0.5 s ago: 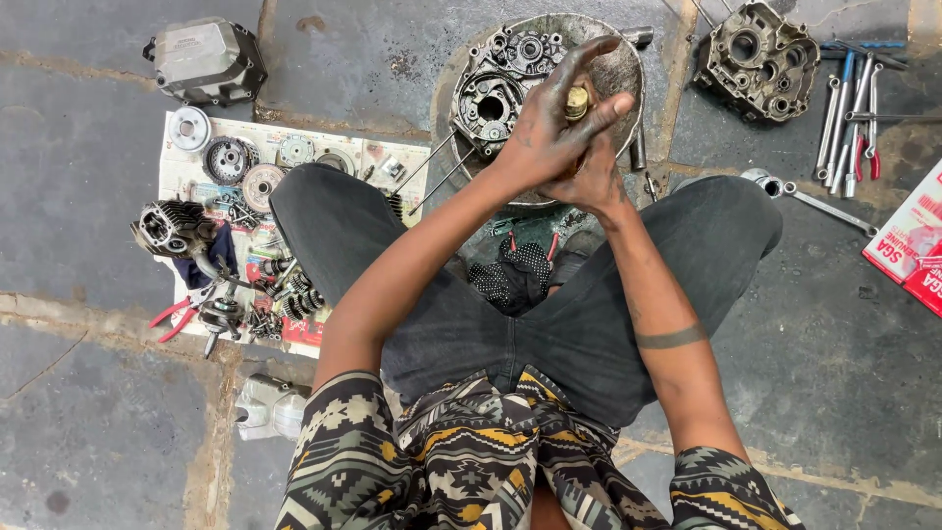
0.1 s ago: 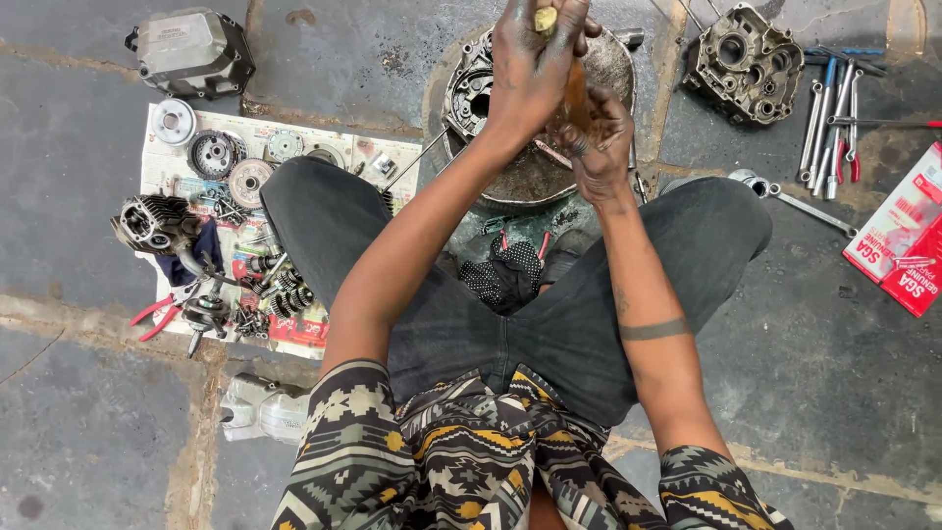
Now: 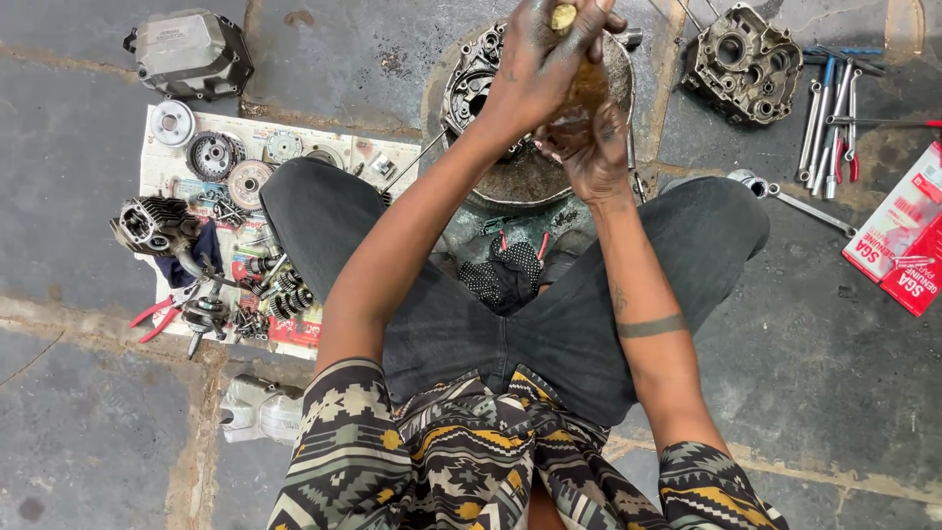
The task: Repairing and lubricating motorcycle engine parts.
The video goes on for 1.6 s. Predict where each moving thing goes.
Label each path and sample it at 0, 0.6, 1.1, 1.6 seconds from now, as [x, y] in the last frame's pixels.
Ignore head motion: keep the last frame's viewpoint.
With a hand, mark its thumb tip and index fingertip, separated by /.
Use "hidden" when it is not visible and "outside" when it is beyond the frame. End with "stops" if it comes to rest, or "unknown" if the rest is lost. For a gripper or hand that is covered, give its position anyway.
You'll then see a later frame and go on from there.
amber oil bottle with yellow cap: [581, 88] [591, 98] [605, 75] [615, 88]
left hand: [595, 4]/[598, 13] [617, 6]/outside outside/[607, 6] [661, 12]/[666, 0]
right hand: [601, 107]/[561, 93] [563, 138]/[554, 105] [590, 104]/[622, 63] [639, 119]/[586, 119]

